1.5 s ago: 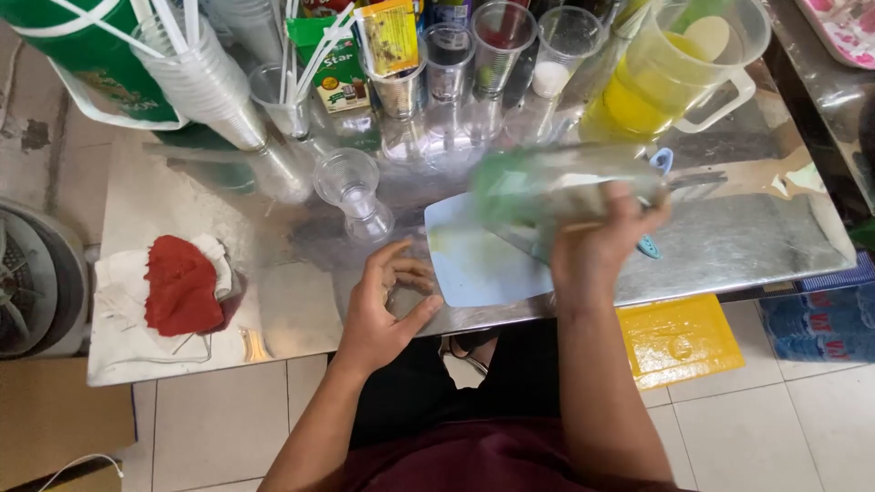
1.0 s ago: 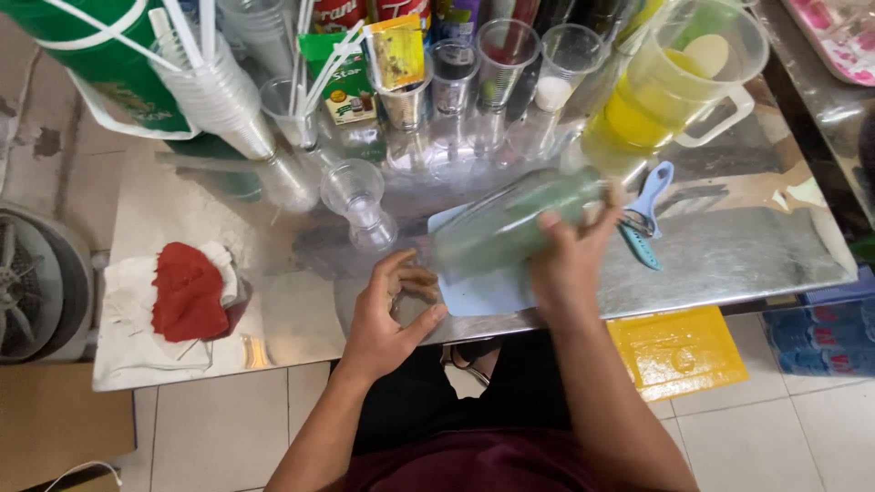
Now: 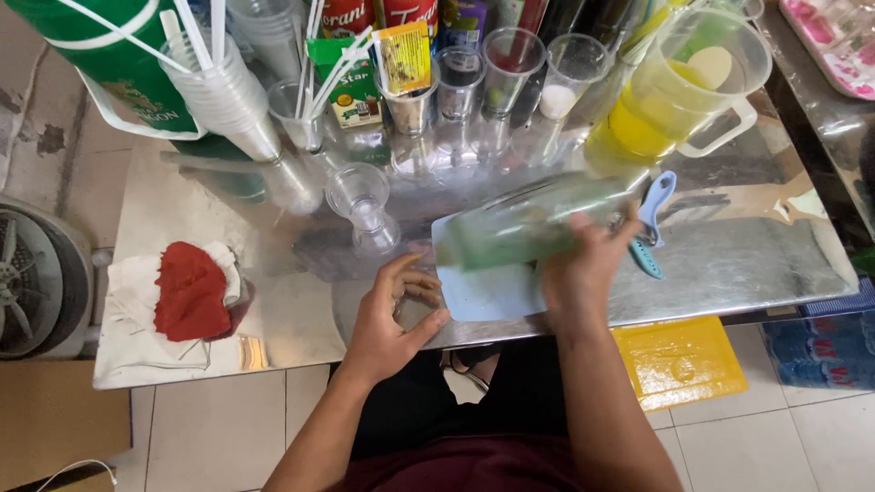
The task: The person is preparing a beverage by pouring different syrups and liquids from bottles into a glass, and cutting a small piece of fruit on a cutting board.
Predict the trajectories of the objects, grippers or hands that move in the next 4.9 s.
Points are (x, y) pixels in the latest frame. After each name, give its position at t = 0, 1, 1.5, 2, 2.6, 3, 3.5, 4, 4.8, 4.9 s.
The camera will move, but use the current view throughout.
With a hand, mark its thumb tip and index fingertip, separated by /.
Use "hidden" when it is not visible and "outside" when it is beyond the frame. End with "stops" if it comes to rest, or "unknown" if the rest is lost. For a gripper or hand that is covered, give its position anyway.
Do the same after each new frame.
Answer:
clear plastic cocktail shaker: (533, 224) (518, 228) (543, 196) (533, 217) (511, 227) (568, 197) (497, 229) (537, 212) (561, 220) (603, 194)
small clear shaker cap: (626, 195) (603, 200) (624, 213) (624, 192) (603, 198) (655, 203) (584, 189) (630, 211) (659, 194) (688, 219)
left hand: (446, 313)/(420, 255) (448, 313)/(420, 255) (448, 313)/(419, 258) (446, 313)/(417, 259) (448, 315)/(416, 255) (445, 313)/(418, 257) (447, 314)/(418, 266) (449, 315)/(427, 267) stops
right hand: (567, 205)/(620, 192) (541, 213)/(606, 187) (573, 206)/(628, 204) (567, 214)/(621, 194) (533, 211)/(605, 182) (603, 203)/(656, 195) (527, 219)/(584, 169) (565, 218)/(639, 204) (595, 219)/(662, 187) (653, 208)/(690, 212)

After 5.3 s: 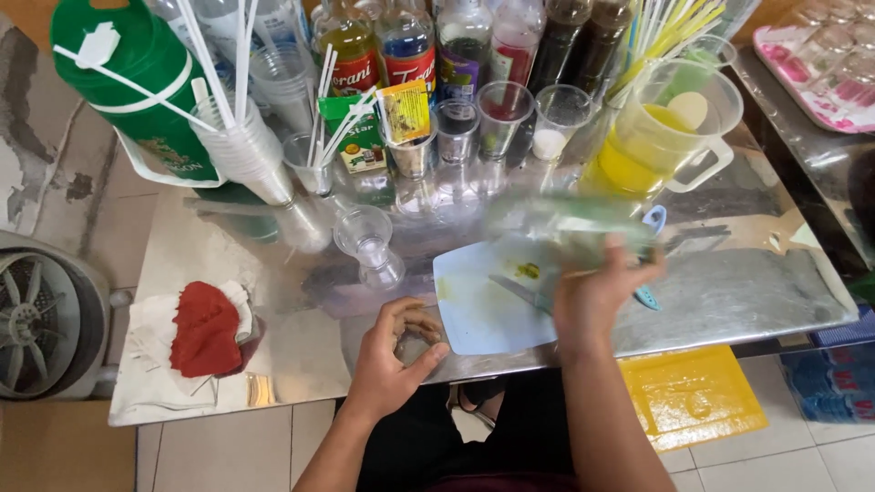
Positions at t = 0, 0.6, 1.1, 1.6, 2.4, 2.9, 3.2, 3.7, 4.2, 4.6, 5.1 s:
clear plastic cocktail shaker: (569, 228) (598, 228) (513, 265) (590, 229) (557, 241) (554, 253) (539, 263) (573, 235) (562, 239) (567, 219) (464, 243)
small clear shaker cap: (649, 245) (681, 252) (592, 235) (669, 253) (642, 232) (648, 231) (629, 227) (660, 238) (655, 223) (652, 227) (481, 186)
left hand: (445, 347)/(424, 304) (444, 348)/(427, 307) (447, 347)/(429, 304) (445, 347)/(429, 305) (446, 345)/(433, 306) (447, 346)/(433, 309) (450, 346)/(437, 311) (448, 347)/(435, 311) (445, 346)/(430, 309) (441, 344)/(425, 306) (425, 332)/(376, 284)
right hand: (605, 237)/(651, 236) (634, 234)/(680, 236) (552, 262)/(603, 227) (627, 235)/(672, 243) (592, 250)/(634, 228) (585, 248)/(651, 222) (580, 265)/(627, 226) (600, 233)/(665, 233) (591, 250)/(651, 214) (607, 227)/(653, 222) (455, 282)/(485, 175)

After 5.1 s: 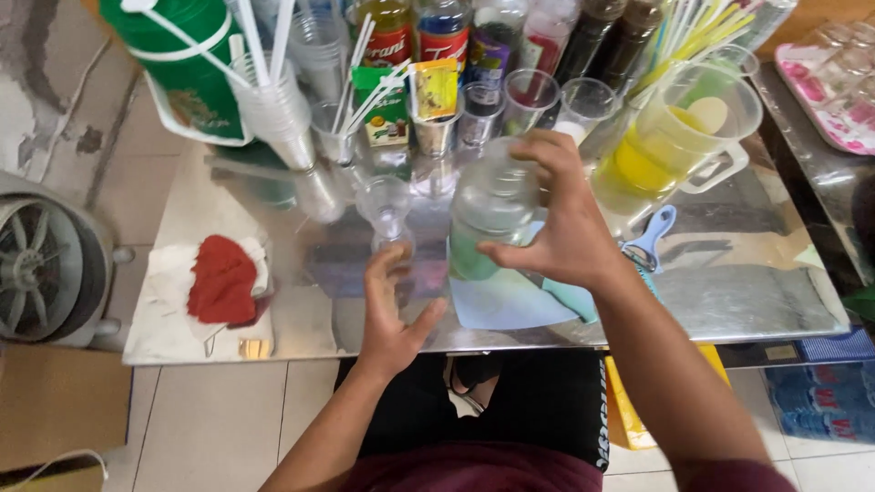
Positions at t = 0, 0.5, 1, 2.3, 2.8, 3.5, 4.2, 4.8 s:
clear plastic cocktail shaker: (492, 212) (416, 261) (336, 347) (283, 209) (296, 195) (314, 176) (321, 137) (325, 116)
small clear shaker cap: (514, 159) (425, 170) (353, 279) (512, 299) (516, 297) (517, 303) (523, 307) (524, 307)
left hand: (443, 297)/(399, 248) (419, 304)/(423, 224) (311, 365)/(383, 312) (274, 266)/(273, 175) (266, 249)/(285, 157) (271, 221)/(311, 136) (255, 100)/(335, 99) (307, 61)/(358, 98)
right hand: (479, 249)/(519, 148) (385, 176)/(425, 157) (401, 274)/(362, 255) (505, 306)/(528, 288) (507, 308)/(532, 289) (505, 308)/(530, 293) stops

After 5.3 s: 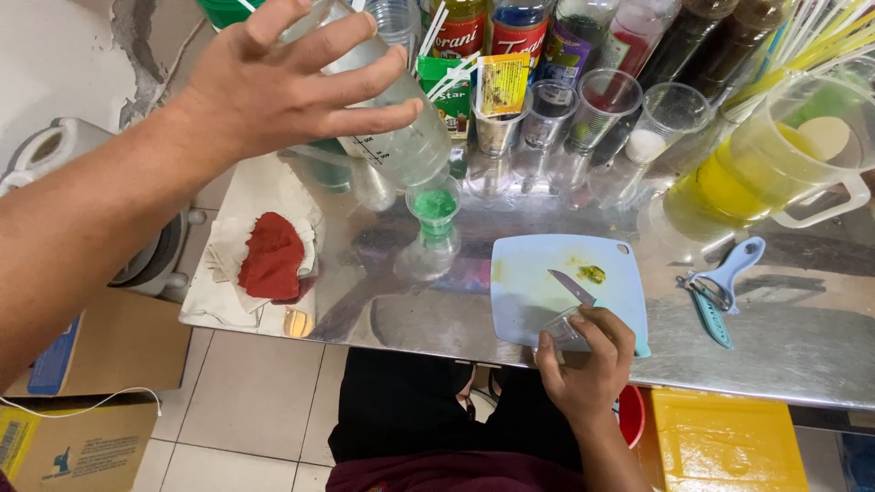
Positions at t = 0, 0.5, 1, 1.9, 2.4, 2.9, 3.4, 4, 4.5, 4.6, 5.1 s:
clear plastic cocktail shaker: (379, 104) (378, 104) (368, 156) (434, 280) (409, 286) (360, 187) (339, 152) stops
small clear shaker cap: (566, 332) (564, 331) (569, 330) (463, 260) (368, 268) (342, 146) (322, 109) stops
clear plastic cup of dried fruit: (548, 113) (548, 113) (548, 113) (548, 113) (548, 113) (548, 113) (548, 113) (548, 113) (548, 113) (548, 113) (567, 143)
left hand: (365, 51)/(410, 94) (362, 48)/(409, 92) (309, 140)/(368, 114) (453, 335)/(420, 253) (446, 322)/(415, 250) (396, 232)/(320, 186) (395, 276)/(335, 239) (521, 294)/(536, 251) (544, 239)/(560, 191) (542, 238)/(554, 194) (535, 217)/(529, 159)
right hand: (549, 331)/(577, 320) (549, 331)/(577, 320) (548, 331)/(577, 319) (484, 277)/(499, 226) (393, 285)/(399, 243) (491, 324)/(518, 279) (558, 371)/(575, 351) (586, 370)/(596, 354) (581, 141)/(595, 125) (556, 101)/(552, 84) (562, 172)/(566, 161)

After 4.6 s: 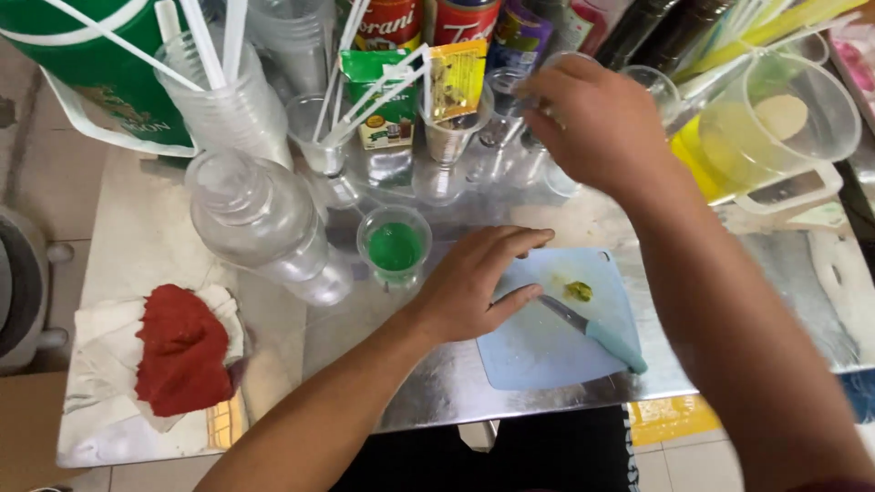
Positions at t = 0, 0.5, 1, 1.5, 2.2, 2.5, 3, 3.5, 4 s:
clear plastic cup of dried fruit: (503, 107) (536, 153) (555, 268) (563, 291) (544, 280) (544, 285) (539, 266) (528, 225) (528, 227)
left hand: (539, 289)/(550, 237) (525, 262)/(516, 198) (543, 287)/(537, 226) (547, 311)/(554, 257) (537, 295)/(534, 245) (536, 316)/(530, 256) (540, 298)/(526, 236) (514, 258)/(510, 214) (526, 265)/(502, 211)
right hand: (530, 113)/(522, 90) (540, 194)/(545, 182) (609, 309)/(590, 281) (537, 301)/(535, 273) (518, 289)/(515, 260) (516, 298)/(512, 268) (560, 288)/(564, 273) (569, 331)/(566, 286) (544, 266)/(525, 173)

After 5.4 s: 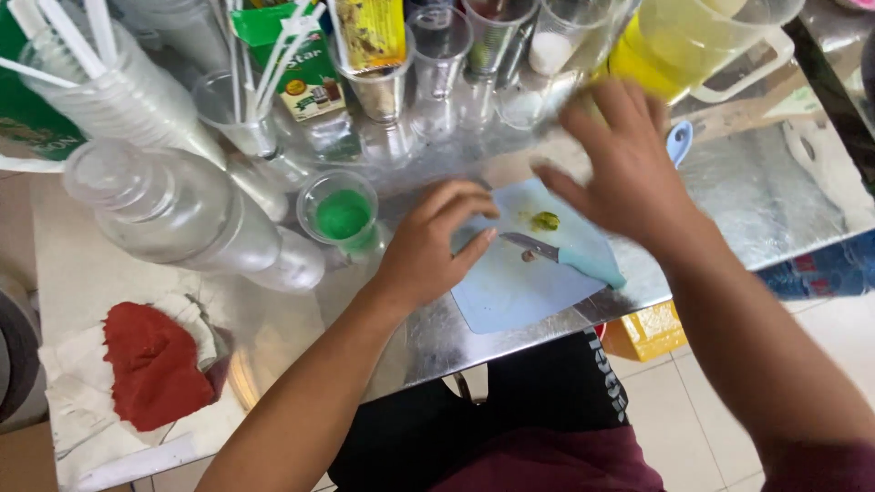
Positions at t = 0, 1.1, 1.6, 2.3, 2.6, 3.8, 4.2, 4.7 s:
paring knife with teal handle: (561, 256) (624, 269) (616, 236) (602, 229) (599, 234) (596, 242) (592, 240) (601, 241)
small brown dried fruit piece: (528, 256) (551, 245) (549, 238) (541, 239) stops
left hand: (494, 231)/(495, 215) (533, 247)/(536, 251) (534, 240)/(536, 256) (534, 243)/(533, 254) (536, 242)/(533, 254) (533, 249)/(530, 255) stops
right hand: (538, 166)/(550, 129) (586, 292)/(584, 274) (607, 286)/(591, 277) (589, 288)/(588, 262) (588, 294)/(589, 270) (586, 294)/(588, 274) (586, 298)/(581, 273) (589, 294)/(588, 273)

